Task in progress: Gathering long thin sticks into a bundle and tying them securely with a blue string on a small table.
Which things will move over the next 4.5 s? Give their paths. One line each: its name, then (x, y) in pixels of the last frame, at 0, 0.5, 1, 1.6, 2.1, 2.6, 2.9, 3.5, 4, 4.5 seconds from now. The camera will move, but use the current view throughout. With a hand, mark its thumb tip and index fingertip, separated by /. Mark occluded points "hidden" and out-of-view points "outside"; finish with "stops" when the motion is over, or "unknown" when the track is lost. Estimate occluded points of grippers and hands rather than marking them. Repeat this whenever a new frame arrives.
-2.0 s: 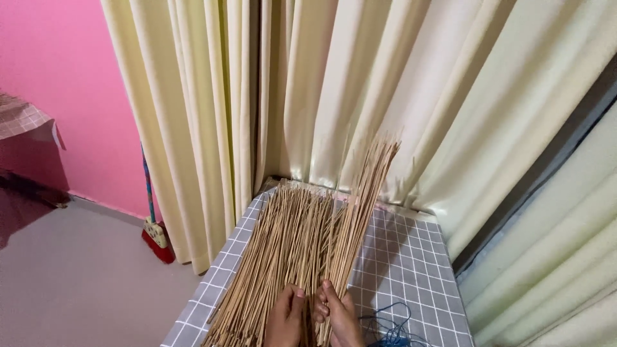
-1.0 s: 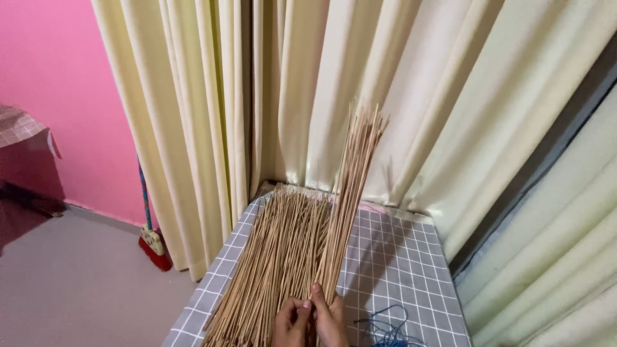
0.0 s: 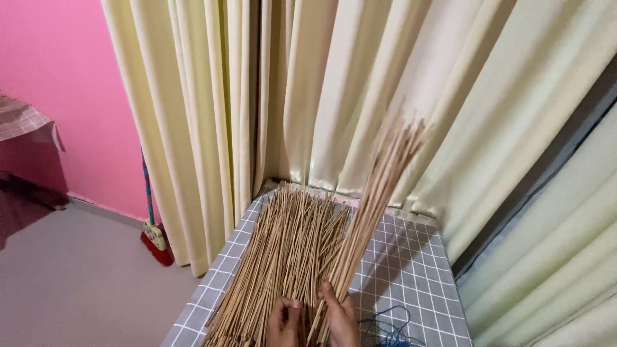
bundle of thin sticks: (363, 224) (363, 230) (368, 222) (377, 229) (376, 232) (371, 233) (368, 231) (360, 233) (363, 234) (375, 240)
left hand: (297, 299)/(297, 314) (322, 300)/(325, 293) (335, 307)/(314, 310) (317, 306)/(300, 310) (305, 322)/(283, 318) (307, 309)/(298, 322) (307, 315)/(301, 327) (323, 322)/(317, 338) (327, 328)/(322, 327) (309, 309)/(303, 326)
right hand: (325, 280)/(332, 287) (328, 286)/(321, 298) (334, 284)/(357, 305) (344, 282)/(345, 304) (340, 284)/(340, 302) (334, 286)/(327, 288) (329, 286)/(331, 286) (328, 285)/(338, 297) (331, 286)/(342, 295) (337, 281)/(333, 295)

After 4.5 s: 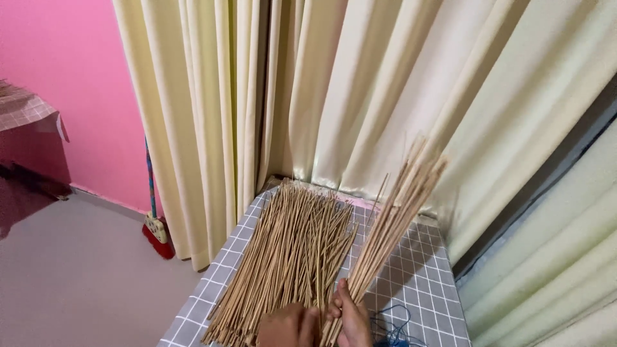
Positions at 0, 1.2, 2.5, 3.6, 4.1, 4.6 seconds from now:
bundle of thin sticks: (381, 241) (376, 238) (373, 235) (355, 239) (362, 231) (385, 243)
left hand: (314, 307)/(307, 323) (290, 298)/(282, 305) (280, 309)/(275, 303) (307, 296)/(309, 297) (324, 309)/(315, 311) (309, 316)/(307, 314)
right hand: (341, 280)/(337, 294) (336, 285)/(334, 285) (333, 285)/(329, 282) (319, 282)/(322, 302) (322, 277)/(326, 303) (332, 282)/(320, 279)

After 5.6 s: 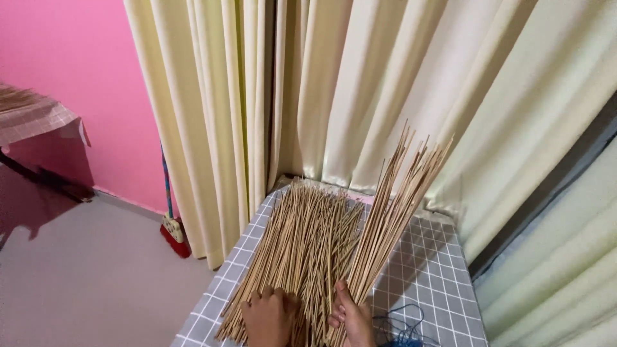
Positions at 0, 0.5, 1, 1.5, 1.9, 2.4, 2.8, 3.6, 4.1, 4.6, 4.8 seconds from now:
bundle of thin sticks: (381, 236) (379, 235) (367, 235) (366, 237) (342, 226) (345, 213) (370, 197) (388, 202) (350, 197) (343, 193) (357, 195)
left hand: (296, 299)/(284, 300) (295, 299)/(289, 307) (326, 284)/(327, 299) (344, 279)/(334, 265) (355, 267)/(336, 259) (354, 263)/(351, 269) (395, 249)/(378, 257) (393, 256)/(383, 266) (376, 238)/(365, 256) (374, 237)/(369, 249) (385, 249)/(381, 247)
right hand: (339, 281)/(340, 282) (336, 279)/(343, 311) (328, 275)/(318, 300) (333, 284)/(325, 284) (328, 298)/(334, 286) (326, 300)/(328, 280) (346, 287)/(344, 288) unknown

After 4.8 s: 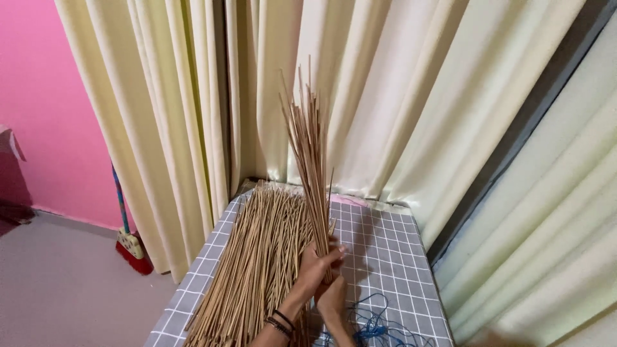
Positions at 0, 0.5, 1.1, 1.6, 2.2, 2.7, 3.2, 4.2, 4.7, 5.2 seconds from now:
bundle of thin sticks: (316, 195) (282, 190) (229, 228) (261, 229) (254, 232) (238, 246) (238, 249) (236, 259) (245, 256) (252, 258)
blue string: (372, 329) (372, 329) (372, 329) (372, 329) (372, 329) (372, 329) (372, 329) (373, 311) (368, 318) (362, 324)
left hand: (343, 245)/(340, 243) (320, 234)/(318, 251) (298, 241)/(299, 254) (318, 282)/(287, 272) (329, 256)/(315, 268) (318, 255)/(300, 267) (310, 253)/(295, 269) (312, 251)/(299, 260) (330, 279)/(301, 277) (327, 293)/(300, 278)
right hand: (324, 273)/(312, 280) (316, 277)/(314, 275) (313, 266)/(318, 272) (335, 265)/(332, 274) (343, 267)/(345, 275) (331, 280)/(336, 247) outside/(292, 346) (379, 222)/(373, 222) (355, 231)/(349, 240) (354, 252)/(347, 253)

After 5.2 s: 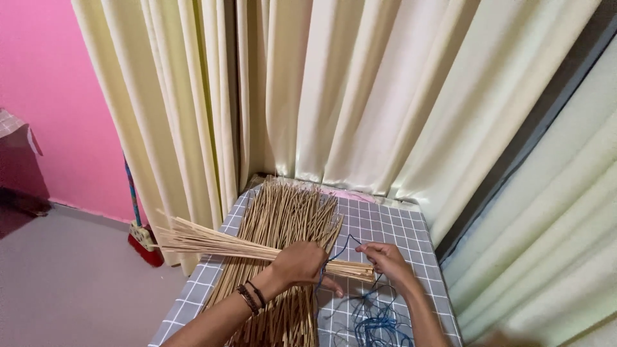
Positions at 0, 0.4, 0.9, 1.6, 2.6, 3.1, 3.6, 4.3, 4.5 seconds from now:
bundle of thin sticks: (260, 253) (264, 251) (266, 253) (270, 258) (263, 259) (249, 255) (245, 251) (253, 251) (268, 257)
blue string: (372, 318) (372, 317) (373, 318) (376, 322) (380, 323) (372, 323) (358, 330) (370, 318) (372, 321)
left hand: (335, 288)/(308, 272) (344, 283)/(314, 275) (346, 280)/(316, 275) (350, 299)/(322, 284) (346, 291)/(337, 282) (339, 269)/(323, 267) (332, 270)/(322, 263) (339, 287)/(326, 279) (346, 308)/(330, 293)
right hand: (362, 248)/(355, 249) (385, 264)/(366, 232) (344, 273)/(335, 266) (342, 277)/(340, 276) (346, 275)/(341, 277) (360, 282)/(352, 277) (341, 290)/(342, 299) (361, 284)/(360, 290) (352, 284)/(354, 281)

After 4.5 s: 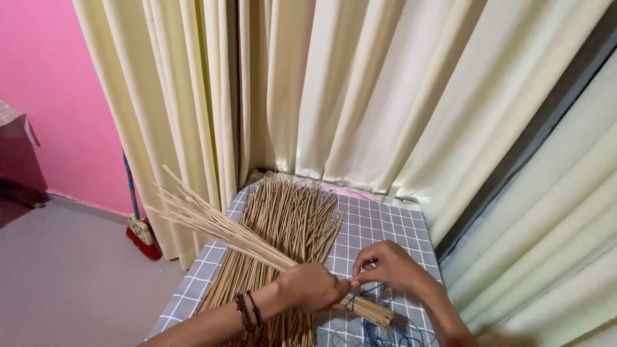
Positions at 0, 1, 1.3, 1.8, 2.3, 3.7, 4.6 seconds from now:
bundle of thin sticks: (267, 254) (242, 249) (255, 251) (249, 246) (232, 246) (239, 247) (247, 254)
blue string: (374, 328) (371, 330) (377, 327) (369, 324) (371, 342) (358, 332) (373, 322)
left hand: (345, 308)/(329, 293) (332, 277)/(322, 270) (335, 289)/(330, 282) (337, 278)/(326, 267) (322, 268)/(323, 254) (327, 273)/(317, 263) (333, 285)/(318, 278)
right hand: (351, 284)/(353, 281) (346, 280)/(342, 283) (348, 275)/(353, 272) (350, 282)/(353, 268) (336, 284)/(332, 293) (342, 286)/(340, 290) (342, 262)/(342, 263)

